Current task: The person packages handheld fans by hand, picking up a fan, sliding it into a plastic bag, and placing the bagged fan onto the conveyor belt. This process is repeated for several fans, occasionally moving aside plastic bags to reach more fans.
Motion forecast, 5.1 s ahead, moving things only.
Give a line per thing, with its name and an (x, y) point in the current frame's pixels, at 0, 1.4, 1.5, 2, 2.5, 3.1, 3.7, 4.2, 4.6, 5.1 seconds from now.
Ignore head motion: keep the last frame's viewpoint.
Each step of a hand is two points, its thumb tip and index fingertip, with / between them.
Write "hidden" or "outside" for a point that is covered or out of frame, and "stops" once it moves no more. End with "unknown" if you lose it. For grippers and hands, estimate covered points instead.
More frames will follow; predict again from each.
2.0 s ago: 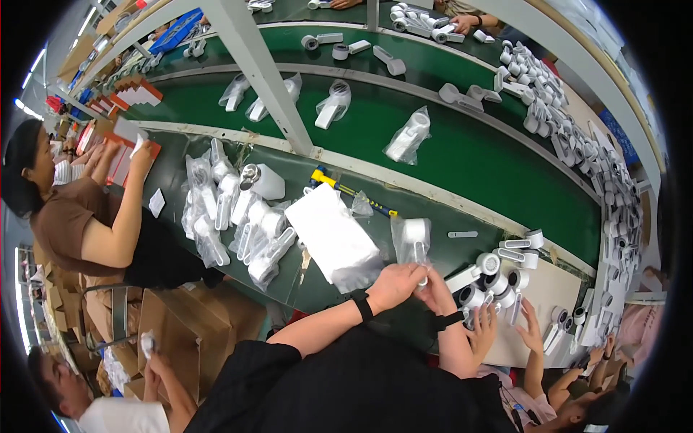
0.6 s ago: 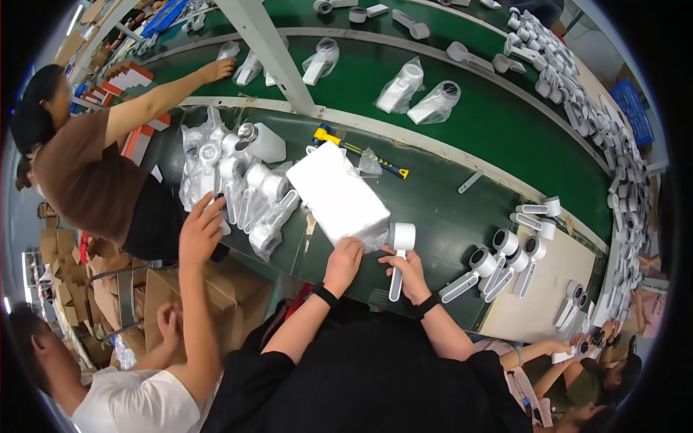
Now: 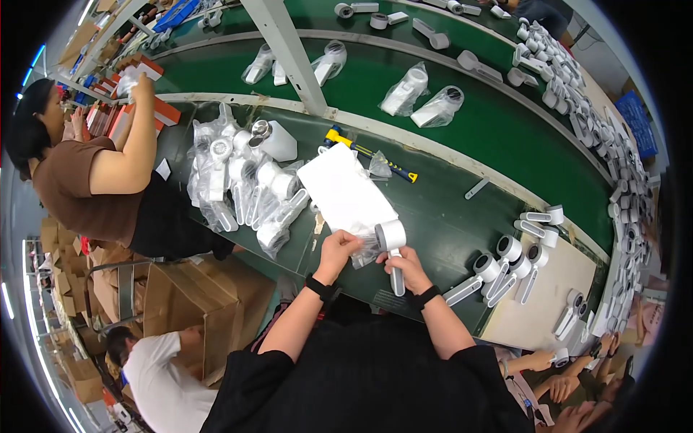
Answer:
white handheld fan: (393, 253) (438, 179) (460, 175) (464, 111) stops
white handheld fan: hidden hidden hidden (466, 289) (470, 270) (410, 261) (391, 243) (382, 266) (416, 242) (450, 216)
clear plastic bag: (364, 242) (436, 174) (458, 173) (464, 111) stops
clear plastic bag: hidden hidden hidden hidden hidden (377, 239) (368, 244) (373, 238) (400, 217) (434, 199)
left hand: (361, 241)/(357, 242) (433, 245)/(436, 239) (433, 232)/(434, 227) (404, 261)/(393, 236) (374, 255)/(370, 251) (366, 251)/(366, 246) (361, 238)/(360, 241) (365, 243)/(361, 240) (414, 261)/(411, 259) (465, 222)/(462, 219)
right hand: (388, 263)/(381, 255) (432, 224)/(430, 210) (455, 203)/(442, 199) (471, 171)/(478, 168) (460, 281)/(472, 280) (403, 270)/(398, 259) (389, 254)/(386, 248) (379, 266)/(379, 249) (419, 240)/(403, 253) (453, 239)/(441, 216)

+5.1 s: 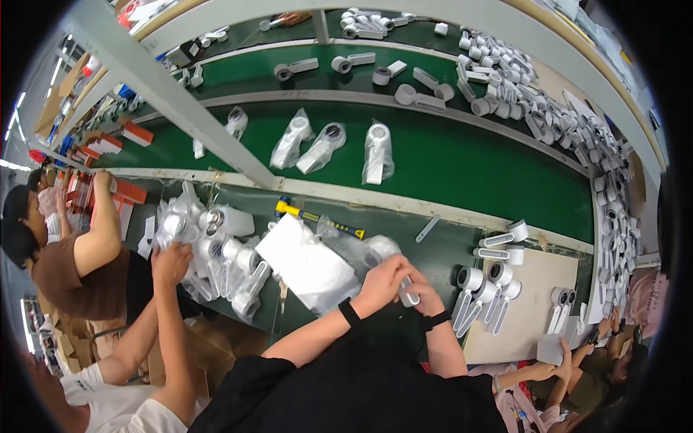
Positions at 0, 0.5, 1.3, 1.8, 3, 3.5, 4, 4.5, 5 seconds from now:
white handheld fan: (393, 268) (419, 206) (356, 155) stops
white handheld fan: hidden (469, 282) (465, 290) (380, 307) (331, 320) (324, 309) (330, 320) (356, 286) (378, 238)
clear plastic bag: (377, 254) (417, 196) (357, 153) stops
clear plastic bag: hidden hidden hidden hidden (326, 288) (319, 293) (317, 297) (350, 275) (373, 234)
left hand: (409, 272)/(407, 268) (425, 233)/(423, 226) (349, 316)/(343, 308) (349, 315)/(339, 304) (329, 303)/(326, 302) (316, 296)/(314, 297) (335, 313)/(332, 311) (363, 288)/(361, 287) (398, 272)/(395, 269)
right hand: (403, 286)/(390, 265) (421, 235)/(420, 233) (455, 304)/(484, 280) (376, 313)/(378, 303) (341, 326)/(338, 311) (346, 319)/(341, 304) (340, 317)/(337, 312) (367, 294)/(362, 291) (388, 273)/(401, 248)

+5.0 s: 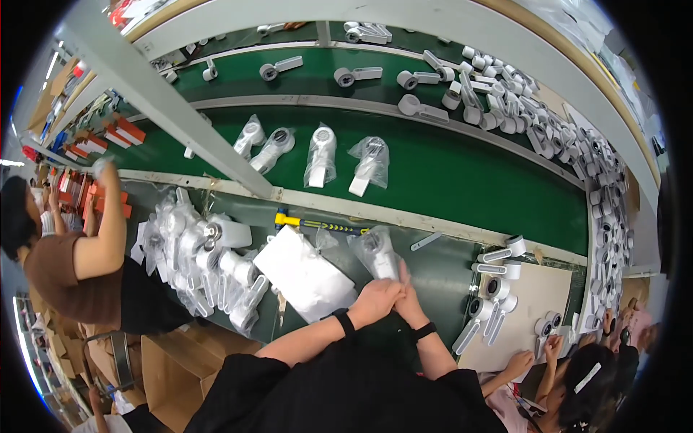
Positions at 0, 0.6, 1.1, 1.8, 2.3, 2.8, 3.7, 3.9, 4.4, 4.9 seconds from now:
white handheld fan: (380, 258) (393, 166) stops
white handheld fan: (472, 324) (472, 324) (430, 316) (356, 311) (332, 326) (342, 300) (401, 177) stops
white handheld fan: hidden hidden hidden hidden (470, 305) (470, 305) (481, 289) (473, 294) (359, 321) (350, 330)
clear plastic bag: (375, 253) (393, 164) stops
clear plastic bag: hidden hidden (333, 308) (324, 313) (317, 314) (333, 288) (401, 177) stops
left hand: (397, 289)/(395, 285) (345, 322)/(335, 308) (331, 311)/(328, 308) (320, 311)/(320, 306) (314, 318)/(312, 316) (348, 313)/(348, 313) (326, 315)/(309, 297) (324, 320)/(304, 297) (309, 318)/(310, 318) (321, 313)/(316, 314)
right hand: (386, 287)/(400, 262) (460, 270)/(474, 262) (426, 320)/(429, 310) (357, 319)/(358, 307) (332, 325)/(334, 318) (358, 298)/(347, 307) (476, 279)/(493, 269) (468, 301)/(480, 293) (361, 323)/(367, 316) (352, 324)/(351, 315)

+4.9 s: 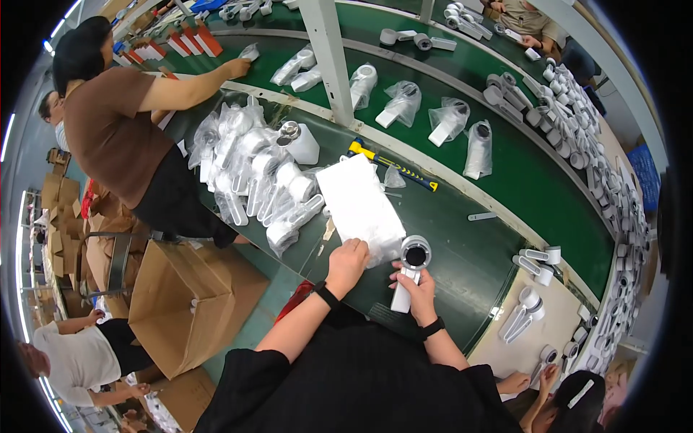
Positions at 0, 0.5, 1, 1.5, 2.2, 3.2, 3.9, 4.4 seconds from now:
white handheld fan: (409, 272) (404, 247) (374, 260) (375, 242) (451, 205) (474, 134) stops
white handheld fan: hidden hidden hidden (538, 250) (538, 250) (492, 240) (401, 246) (389, 251)
clear plastic bag: (377, 244) (369, 245) (361, 240) (369, 229) (449, 206) (474, 134) stops
clear plastic bag: hidden hidden hidden hidden hidden (381, 244) (376, 233) (366, 251)
left hand: (370, 254)/(366, 254) (365, 246)/(364, 248) (357, 237)/(356, 244) (364, 266)/(363, 261) (441, 243)/(444, 236) (365, 250)/(367, 246) (379, 247)/(376, 240) (372, 240)/(358, 245)
right hand: (400, 274)/(400, 266) (396, 253)/(396, 250) (374, 268)/(371, 261) (372, 256)/(372, 249) (451, 225)/(449, 214) (485, 259)/(488, 250) (389, 256)/(390, 240) (379, 268)/(375, 250)

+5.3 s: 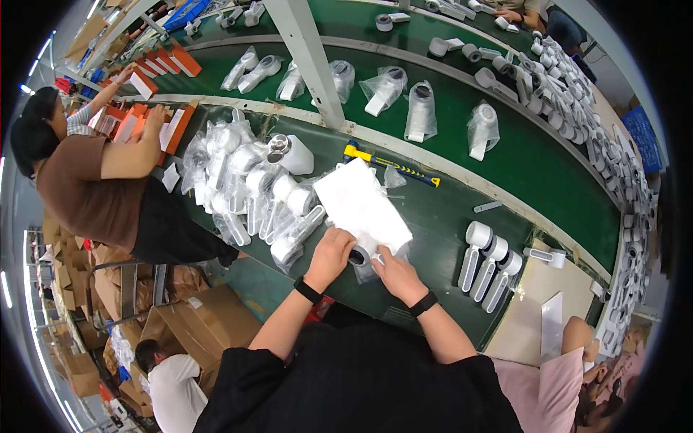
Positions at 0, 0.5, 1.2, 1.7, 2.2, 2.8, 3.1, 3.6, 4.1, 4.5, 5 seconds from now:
white handheld fan: (370, 260) (374, 260) (456, 188) (491, 152) (496, 164) (506, 170) (507, 160) (513, 130) stops
white handheld fan: (473, 252) (473, 252) (473, 252) (473, 252) (473, 252) (473, 252) (473, 252) (473, 252) (485, 263) (432, 283) (443, 270)
clear plastic bag: (370, 254) (362, 248) (453, 176) (491, 143) (495, 150) (505, 156) (505, 154) (513, 130) stops
clear plastic bag: hidden hidden hidden hidden hidden hidden hidden hidden (423, 256) (411, 256) (409, 259)
left hand: (353, 243)/(351, 242) (353, 257)/(354, 253) (461, 235)/(462, 230) (491, 185)/(492, 177) (482, 172)/(483, 167) (485, 184)/(485, 181) (509, 187)/(506, 184) (478, 251)/(464, 236) (412, 279)/(413, 274) (409, 271)/(405, 271) (401, 261)/(399, 262)
right hand: (373, 264)/(381, 245) (374, 263)/(373, 239) (460, 222)/(454, 206) (478, 187)/(477, 189) (478, 195)/(490, 196) (491, 211)/(506, 200) (494, 207)/(510, 194) (511, 234)/(522, 233) (477, 275)/(486, 264) (427, 292)/(422, 280) (433, 277)/(432, 265)

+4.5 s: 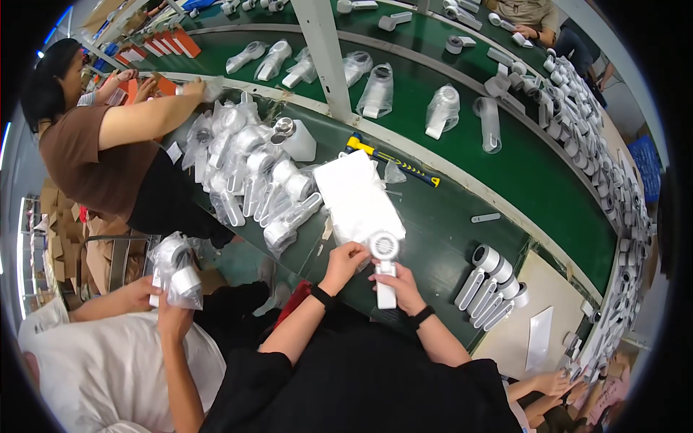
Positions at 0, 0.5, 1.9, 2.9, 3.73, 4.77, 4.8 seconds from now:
white handheld fan: (384, 267) (397, 256) (372, 263) (451, 194) (483, 143) stops
white handheld fan: (476, 275) (476, 275) (476, 275) (476, 275) (467, 239) (383, 224) (384, 225)
clear plastic bag: (366, 238) (361, 243) (358, 237) (453, 191) (483, 143) stops
left hand: (364, 252)/(361, 252) (356, 242)/(355, 243) (367, 250)/(365, 248) (425, 225)/(420, 221) (355, 233)/(352, 229) (346, 209)/(343, 210) (350, 213)/(344, 211)
right hand: (378, 275)/(376, 263) (386, 262)/(387, 249) (370, 256)/(367, 262) (432, 204)/(427, 210) (446, 262)/(470, 243) (380, 245)/(381, 237) (380, 246)/(382, 237)

